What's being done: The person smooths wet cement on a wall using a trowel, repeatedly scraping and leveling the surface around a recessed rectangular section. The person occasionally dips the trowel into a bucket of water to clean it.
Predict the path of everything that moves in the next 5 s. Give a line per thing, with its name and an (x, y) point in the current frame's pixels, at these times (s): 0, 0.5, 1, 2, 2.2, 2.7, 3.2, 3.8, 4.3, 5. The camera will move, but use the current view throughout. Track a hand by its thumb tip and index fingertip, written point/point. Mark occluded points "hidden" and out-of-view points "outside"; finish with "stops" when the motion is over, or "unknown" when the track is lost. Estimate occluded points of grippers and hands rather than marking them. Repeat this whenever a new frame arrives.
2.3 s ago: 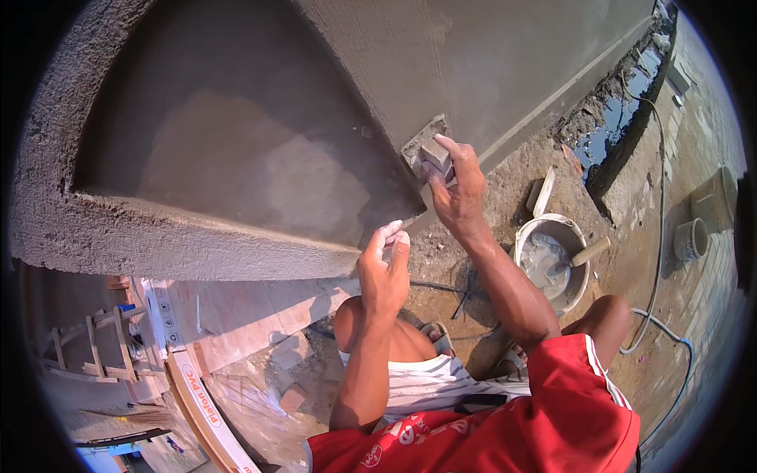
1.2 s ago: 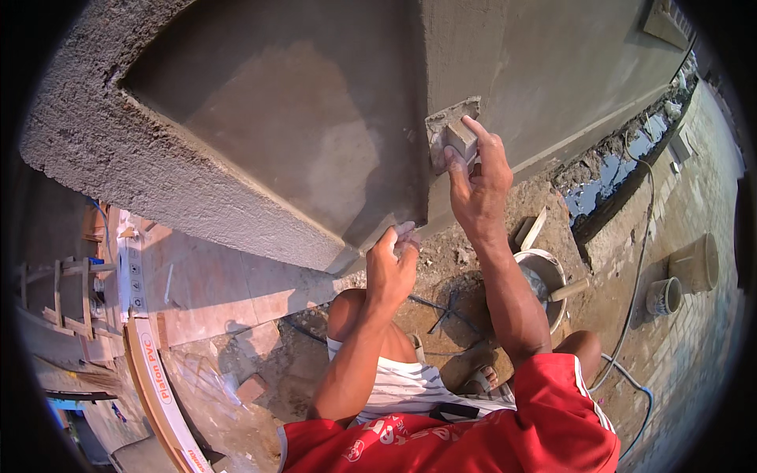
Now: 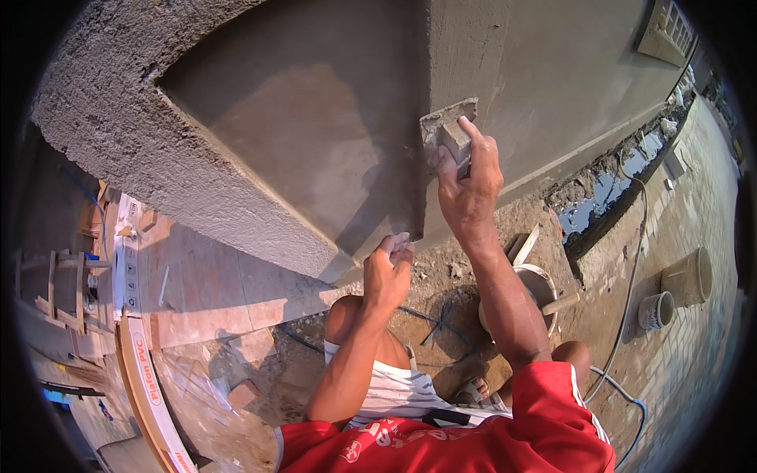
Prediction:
small trowel with wooden block handle: (451, 135) (454, 51) (485, 17) (450, 219) (481, 73) (477, 149) (472, 160) (400, 177) (392, 52) (408, 123)
left hand: (411, 246)/(404, 236) (412, 247)/(407, 237) (411, 246)/(406, 235) (330, 194)/(320, 187) (332, 171)/(316, 170) (308, 139)/(302, 104) (312, 155)/(316, 130) (388, 173)/(394, 130) (372, 32)/(377, 4) (391, 115)/(393, 82)
right hand: (450, 158)/(461, 121) (458, 77)/(480, 35) (490, 37)/(501, 0) (453, 227)/(459, 206) (482, 101)/(498, 58) (481, 167)/(490, 134) (471, 176)/(482, 135) (434, 231)/(406, 231) (431, 258)/(416, 255) (427, 267)/(414, 263)

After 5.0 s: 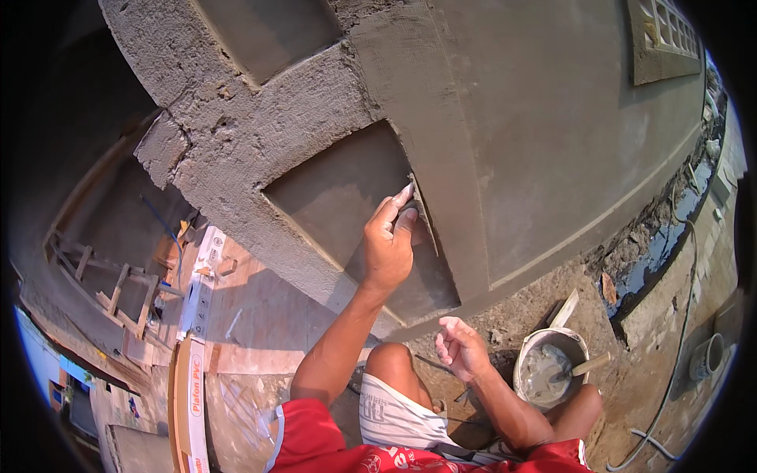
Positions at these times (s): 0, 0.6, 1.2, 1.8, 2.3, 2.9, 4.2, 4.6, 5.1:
small trowel with wooden block handle: (420, 214) (416, 194) (400, 185) (406, 165) (431, 242) (476, 216) (476, 161) (458, 156) (487, 158)
left hand: (408, 209)/(409, 185) (407, 195)/(405, 170) (391, 186)/(386, 154) (394, 161)/(389, 131) (428, 238)/(425, 209) (414, 258)/(426, 230) (438, 281)/(444, 261) stops
right hand: (451, 325)/(443, 322) (465, 318)/(458, 315) (469, 321)/(463, 318) (466, 322)/(461, 316) (457, 323)/(452, 320) (460, 243)/(485, 203) (470, 173)/(480, 155) (453, 171)/(463, 150) (486, 164)/(493, 152)

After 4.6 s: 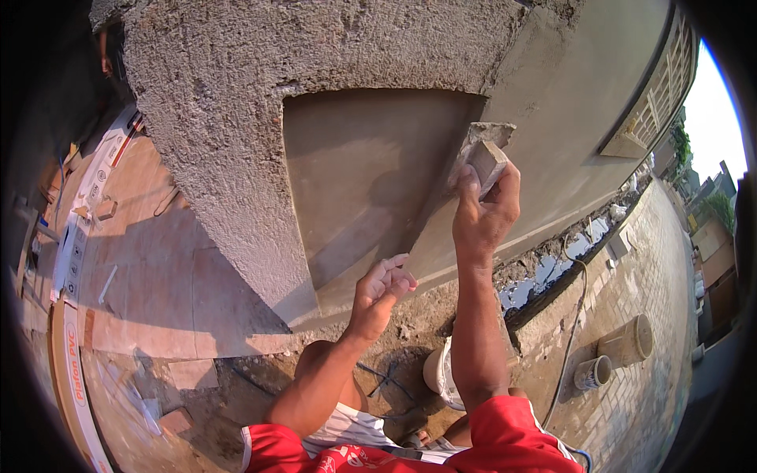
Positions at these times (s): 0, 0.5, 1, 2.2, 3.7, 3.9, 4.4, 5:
small trowel with wooden block handle: (481, 158) (501, 171) (536, 162) (468, 223) (469, 215) (438, 204) (457, 212) (506, 168)
left hand: (407, 282)/(407, 257) (414, 284)/(412, 259) (417, 286)/(417, 263) (291, 221)/(238, 193) (283, 217)/(244, 184) (277, 213)/(245, 182) (283, 212)/(246, 181) (285, 217)/(256, 190)
right hand: (472, 171)/(488, 155) (500, 177)/(507, 167) (527, 160)/(534, 155) (465, 227)/(478, 216) (452, 231)/(477, 212) (431, 226)/(453, 203) (448, 226)/(468, 208) (491, 181)/(510, 163)

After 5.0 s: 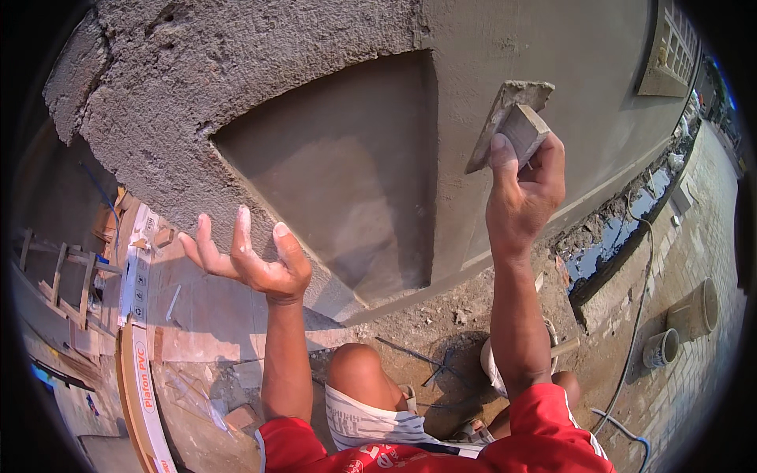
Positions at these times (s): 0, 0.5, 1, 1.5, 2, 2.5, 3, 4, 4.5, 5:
small trowel with wooden block handle: (513, 127) (530, 110) (526, 142) (501, 181) (472, 188) (446, 215) (439, 230) (495, 303) (458, 310) (417, 283)
left hand: (276, 226)/(243, 208) (279, 222)/(252, 204) (280, 219)/(248, 202) (274, 220)/(244, 205) (274, 221)/(242, 207) (272, 219)/(237, 204) (267, 219)/(232, 203) (397, 237)/(396, 194) (415, 355)/(409, 325) (385, 295)/(382, 281)
right hand: (498, 145)/(519, 119) (522, 119)/(533, 113) (512, 154)/(526, 143) (487, 194)/(509, 174) (454, 206)/(474, 188) (445, 227)/(459, 211) (442, 244)/(454, 226) (500, 310)/(507, 289) (470, 311)/(468, 295) (428, 285)/(421, 280)

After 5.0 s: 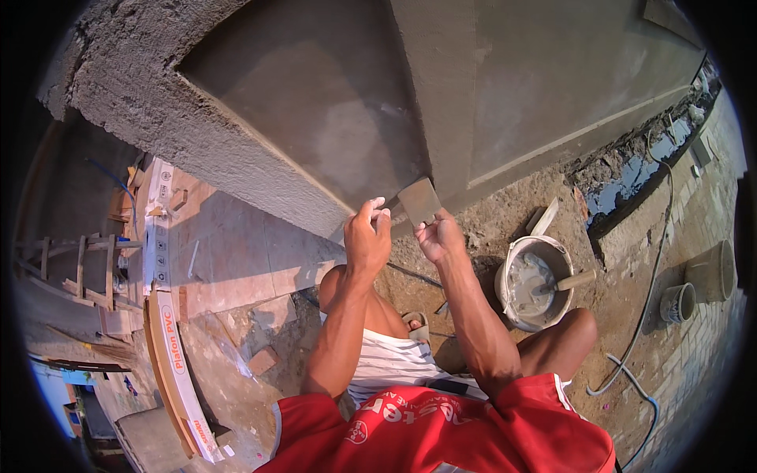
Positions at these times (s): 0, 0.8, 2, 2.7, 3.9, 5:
small trowel with wooden block handle: (420, 202) (424, 192) (461, 238) (447, 215) (459, 196) (444, 211)
left hand: (384, 213)/(380, 200) (373, 208)/(370, 200) (394, 204)/(392, 213) (393, 201)/(395, 204) (403, 196)/(402, 199) (384, 203)/(381, 204)
right hand: (431, 203)/(424, 199) (438, 198)/(431, 189) (469, 245)/(464, 231) (456, 218)/(449, 216) (466, 197)/(460, 197) (450, 213)/(443, 213)

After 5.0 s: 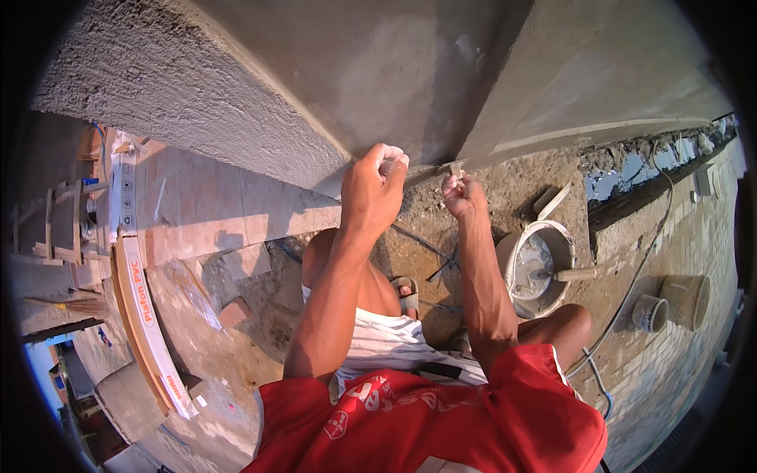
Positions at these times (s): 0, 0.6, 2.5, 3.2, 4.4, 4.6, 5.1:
small trowel with wooden block handle: (454, 169) (486, 204) (527, 209) (603, 63) (656, 47) hidden (655, 26)
left hand: (404, 159)/(398, 158) (357, 206)/(365, 190) (470, 174)/(484, 102) outside outside outside outside
right hand: (461, 172)/(453, 170) (494, 215)/(490, 212) (536, 220)/(534, 200) (601, 87)/(622, 67) unknown

